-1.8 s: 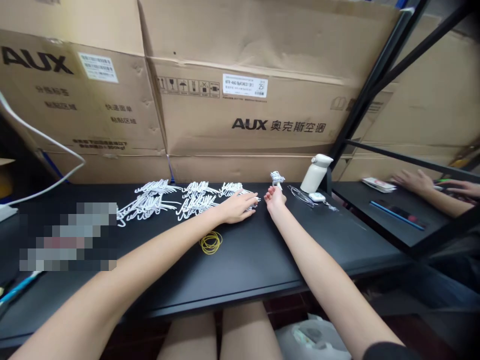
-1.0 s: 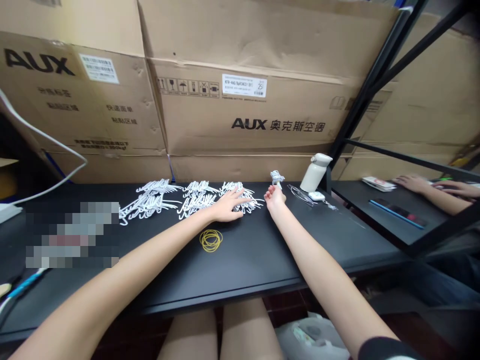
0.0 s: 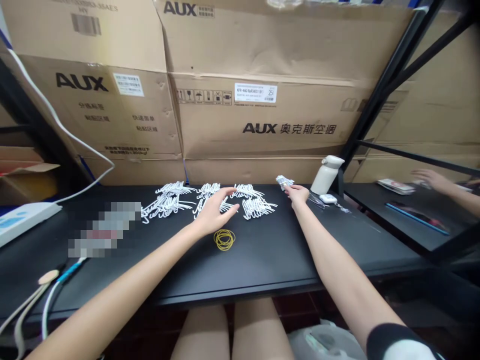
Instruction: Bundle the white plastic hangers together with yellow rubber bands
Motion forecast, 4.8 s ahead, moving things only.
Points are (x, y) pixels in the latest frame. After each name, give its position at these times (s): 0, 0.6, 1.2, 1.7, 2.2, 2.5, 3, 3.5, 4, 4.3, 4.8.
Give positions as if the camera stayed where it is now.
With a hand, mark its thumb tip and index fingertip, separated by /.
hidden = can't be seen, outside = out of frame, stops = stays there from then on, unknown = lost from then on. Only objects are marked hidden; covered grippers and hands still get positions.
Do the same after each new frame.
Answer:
bundle of white plastic hangers: (285, 183) (215, 207) (211, 218) (216, 219) (220, 220) (223, 217) (230, 220) (227, 216) (222, 211) (220, 209) (215, 211)
left hand: (238, 206)/(238, 192) (223, 208)/(223, 187) (223, 201)/(227, 202) (218, 194)/(232, 204) (235, 224)/(237, 215) (238, 225)/(239, 202) (235, 238)/(244, 205) (229, 228)/(238, 203) (232, 215)/(229, 206) (231, 212)/(229, 201) (218, 196)/(220, 195)
right hand: (285, 187)/(290, 186) (230, 203)/(231, 206) (218, 222)/(214, 222) (223, 214)/(224, 218) (225, 210)/(229, 212) (224, 221)/(232, 227) (231, 201)/(235, 205) (233, 199)/(234, 201) stops

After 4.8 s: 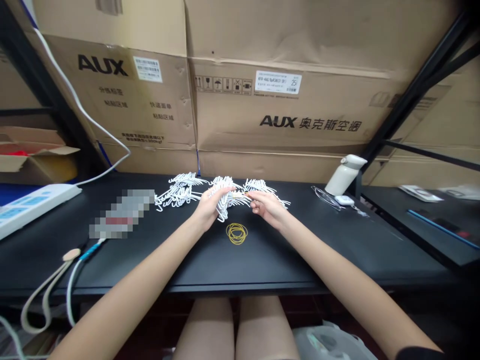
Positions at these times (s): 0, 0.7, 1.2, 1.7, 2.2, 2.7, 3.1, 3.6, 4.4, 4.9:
bundle of white plastic hangers: (229, 203) (229, 214) (227, 214) (206, 196) (210, 196) (213, 198) stops
single yellow rubber band: hidden (239, 214) (239, 212) (242, 195) (245, 210) (238, 230) hidden hidden hidden hidden
left hand: (234, 188)/(235, 187) (240, 199)/(237, 202) (240, 203)/(239, 203) (204, 180)/(206, 180) (207, 181)/(208, 182) (213, 182)/(214, 183) stops
right hand: (248, 194)/(247, 195) (242, 212)/(241, 210) (240, 217)/(244, 218) (248, 199)/(250, 203) (245, 203)/(249, 202) (234, 231)/(236, 226) (236, 236)/(236, 226) (239, 225)/(239, 227) (238, 229)/(240, 227) (240, 225)/(243, 226)

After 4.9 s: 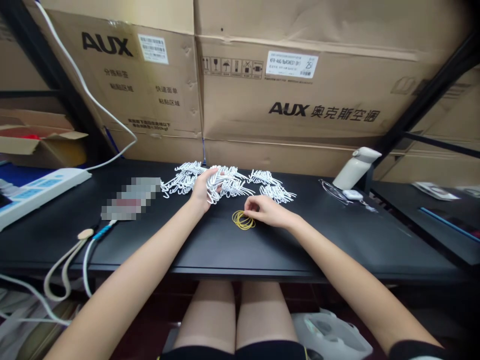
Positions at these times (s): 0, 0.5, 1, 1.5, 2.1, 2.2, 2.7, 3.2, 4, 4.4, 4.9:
bunch of yellow rubber bands: (243, 220) (245, 217) (246, 221) (247, 220) (248, 218) (248, 218) (248, 220) (248, 223) (247, 226) (245, 216) (243, 208)
right hand: (245, 214)/(247, 215) (245, 214)/(245, 212) (246, 218)/(247, 214) (247, 217)/(249, 216) (249, 216)/(251, 216) (250, 214)/(252, 216) (250, 215)/(251, 217) (249, 217)/(251, 219) (248, 223)/(250, 224) (245, 216)/(248, 212) (245, 211)/(244, 202)

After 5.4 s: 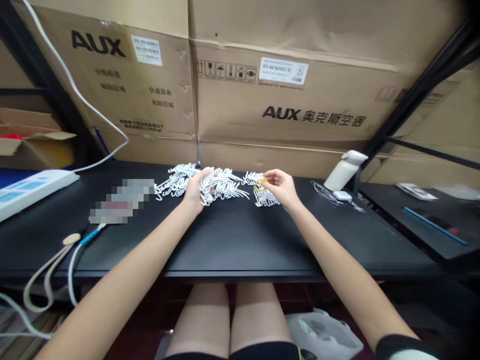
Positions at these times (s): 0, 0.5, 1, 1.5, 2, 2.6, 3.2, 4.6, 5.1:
bundle of white plastic hangers: (214, 187) (213, 188) (214, 187) (212, 187) (216, 192) (172, 215) (166, 214) (177, 209) (177, 209)
bunch of yellow rubber bands: (260, 186) (299, 182) (298, 191) (299, 194) stops
left hand: (212, 172)/(213, 173) (211, 172)/(212, 173) (211, 172)/(213, 173) (211, 172)/(212, 173) (222, 178)/(223, 178) (189, 201)/(188, 203) (179, 195)/(177, 198) (183, 216)/(186, 199) (190, 228)/(192, 202)
right hand: (262, 183)/(265, 178) (301, 180)/(301, 178) (296, 188)/(295, 187) unknown

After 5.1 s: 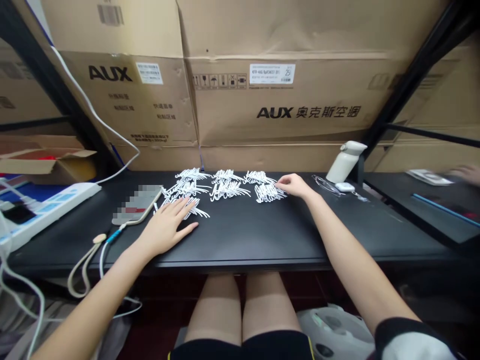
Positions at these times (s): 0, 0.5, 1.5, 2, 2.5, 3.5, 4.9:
white plastic hanger: hidden (277, 189) (286, 179) (249, 195) (246, 198) stops
left hand: (195, 225)/(197, 202) (195, 223)/(196, 199) (258, 189)/(258, 189) (254, 198)/(250, 187) (252, 197)/(249, 193) stops
right hand: (276, 186)/(277, 188) (280, 189)/(279, 191) (292, 178)/(289, 178) (252, 196)/(252, 196) (277, 184)/(277, 184) (279, 191)/(278, 191) (278, 187)/(277, 183)

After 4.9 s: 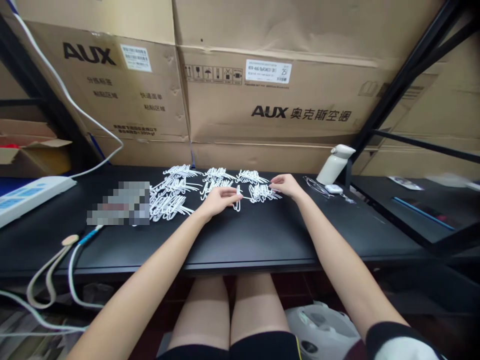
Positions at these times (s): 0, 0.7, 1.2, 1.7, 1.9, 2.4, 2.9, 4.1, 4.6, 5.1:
white plastic hanger: (271, 189) (279, 179) (271, 174) (243, 195) (242, 195) (244, 196) (246, 197) (240, 198) stops
right hand: (270, 187)/(270, 184) (276, 174)/(277, 168) (271, 169)/(270, 163) (242, 190)/(240, 181) (241, 190)/(241, 181) (243, 185)/(243, 181) (243, 186)/(244, 184) (267, 189)/(270, 191) (266, 190)/(269, 190) (268, 194)/(267, 190)

